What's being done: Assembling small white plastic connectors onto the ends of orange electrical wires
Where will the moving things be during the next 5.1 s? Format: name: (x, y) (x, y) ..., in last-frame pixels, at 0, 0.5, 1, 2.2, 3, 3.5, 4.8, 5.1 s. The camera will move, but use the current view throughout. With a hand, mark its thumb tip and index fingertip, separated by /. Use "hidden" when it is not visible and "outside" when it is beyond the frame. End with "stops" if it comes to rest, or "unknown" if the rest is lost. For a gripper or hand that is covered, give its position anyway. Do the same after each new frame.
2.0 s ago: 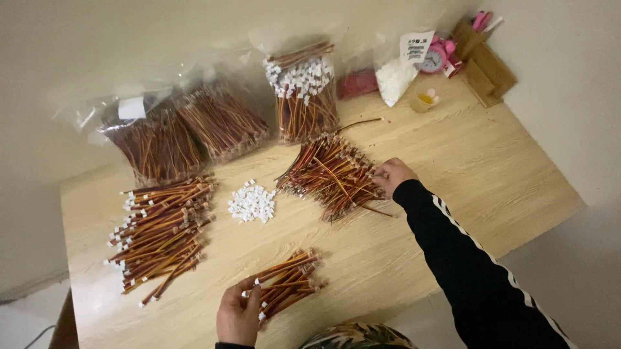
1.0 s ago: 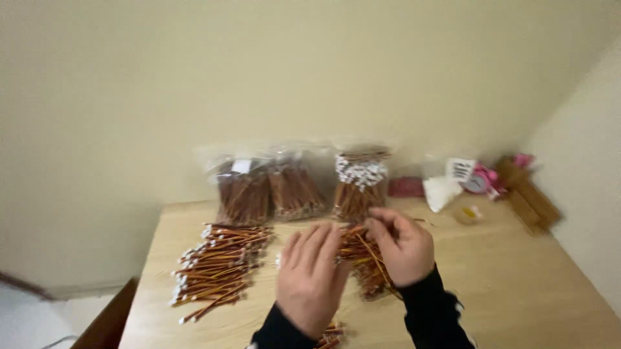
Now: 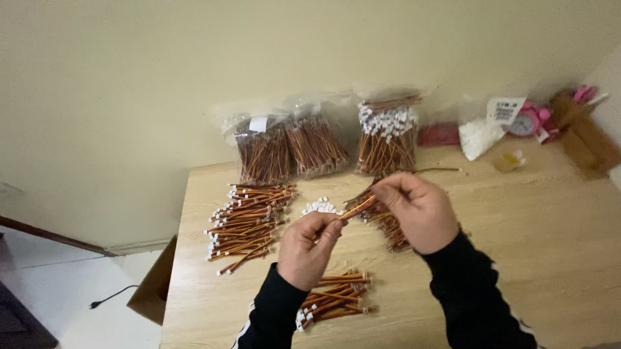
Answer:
orange multi-strand wire: (357, 208) (357, 211) (339, 229) (341, 232) (342, 271) (362, 257) (345, 236) (343, 245)
small white plastic connector: hidden hidden hidden hidden hidden hidden (331, 233) (337, 245)
left hand: (339, 223)/(341, 230) (322, 233)/(324, 234) (333, 235)/(332, 235) (318, 234)/(326, 230) (336, 271)/(340, 276) (333, 243)/(330, 237) (327, 230)/(334, 227) (329, 240)/(336, 241)
right hand: (375, 189)/(375, 194) (392, 178)/(399, 166) (342, 232)/(345, 232) (349, 234)/(348, 238) (346, 278)/(349, 279) (364, 258)/(366, 264) (350, 234)/(353, 240) (344, 247)/(345, 253)

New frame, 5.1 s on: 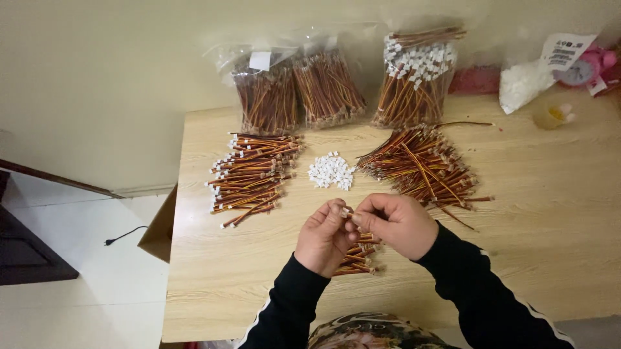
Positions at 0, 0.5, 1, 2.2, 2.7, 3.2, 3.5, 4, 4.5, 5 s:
left hand: (336, 206)/(344, 206) (327, 211)/(337, 208) (327, 211)/(338, 208) (332, 215)/(341, 211) stops
right hand: (353, 216)/(355, 222) (356, 228)/(359, 233) (357, 229)/(361, 235) (356, 223)/(362, 226) (358, 223)/(365, 229) (356, 222)/(363, 228) stops

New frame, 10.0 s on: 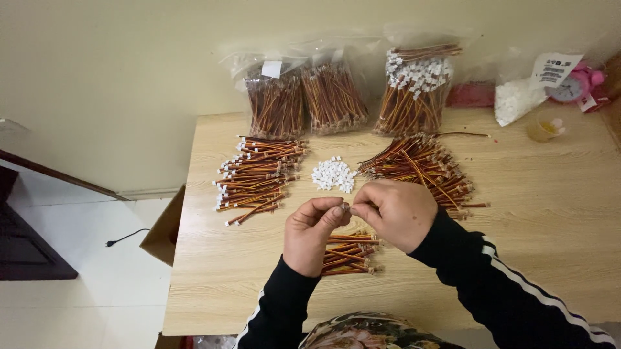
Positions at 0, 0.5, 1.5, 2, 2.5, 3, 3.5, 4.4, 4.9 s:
small white plastic connector: (344, 206) (345, 207) (345, 207) (344, 205) (342, 204) (342, 204) (337, 215) (315, 221) (315, 221)
left hand: (340, 210)/(341, 200) (344, 210)/(345, 200) (343, 208)/(346, 201) (341, 207)/(348, 204) (340, 206)/(346, 202) (339, 207)/(343, 198) (336, 220)/(340, 214) (310, 234)/(305, 230) (312, 233)/(310, 230)
right hand: (355, 207)/(358, 210) (358, 208)/(363, 209) (358, 205)/(359, 209) (355, 205)/(358, 208) (355, 205)/(362, 214) (354, 208)/(359, 212) (342, 211)/(351, 222) (444, 199)/(450, 201) (465, 189)/(465, 188)

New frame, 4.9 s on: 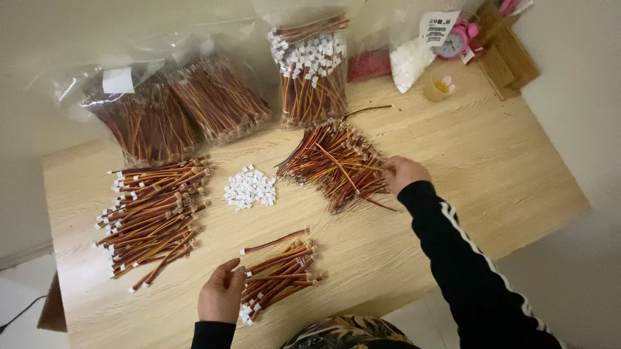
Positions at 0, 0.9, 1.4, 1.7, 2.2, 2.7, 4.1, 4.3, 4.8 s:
orange multi-strand wire: hidden (368, 184) (410, 146) (357, 147) (389, 139) (304, 240) (289, 245) (288, 250) (282, 248)
left hand: (242, 270)/(240, 264) (239, 281)/(238, 273) (245, 273)/(245, 261) (274, 263)/(260, 232) (285, 268)/(271, 235) (298, 258)/(298, 233) (271, 255)/(277, 256) (268, 263)/(274, 261) (269, 253)/(274, 249)
right hand: (385, 172)/(384, 170) (386, 193)/(388, 192) (436, 129)/(437, 129) (382, 136)/(381, 128) (437, 131)/(435, 124) (305, 245)/(303, 242) (301, 238)/(302, 220) (300, 240)/(304, 238) (283, 243)/(289, 246)

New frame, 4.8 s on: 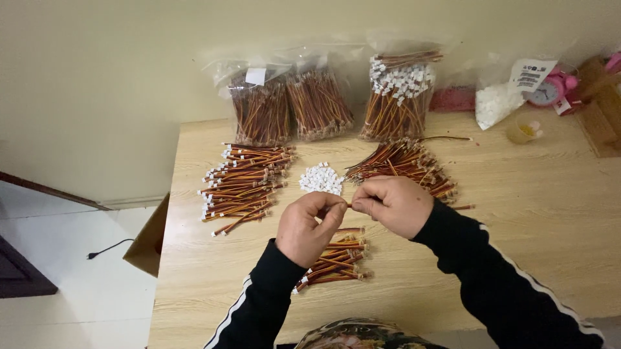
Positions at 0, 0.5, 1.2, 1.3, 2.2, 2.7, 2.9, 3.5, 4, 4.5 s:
orange multi-strand wire: (350, 206) (344, 198) (340, 200) (339, 199) (335, 203) (336, 206) (336, 204) (337, 212) (328, 241) (347, 213)
left hand: (340, 206)/(344, 205) (339, 193)/(339, 204) (331, 196)/(337, 200) (331, 195)/(338, 198) (324, 194)/(328, 202) (324, 196)/(331, 208) (328, 199)/(336, 209) (332, 205)/(335, 209) (322, 237)/(327, 243) (310, 200)/(306, 201)
right hand: (352, 202)/(356, 207) (346, 199)/(347, 205) (342, 202)/(344, 209) (342, 200)/(343, 207) (341, 203)/(343, 213) (344, 206)/(345, 214) (340, 206)/(342, 212) (343, 214)/(344, 219) (331, 243)/(335, 247) (351, 215)/(353, 219)

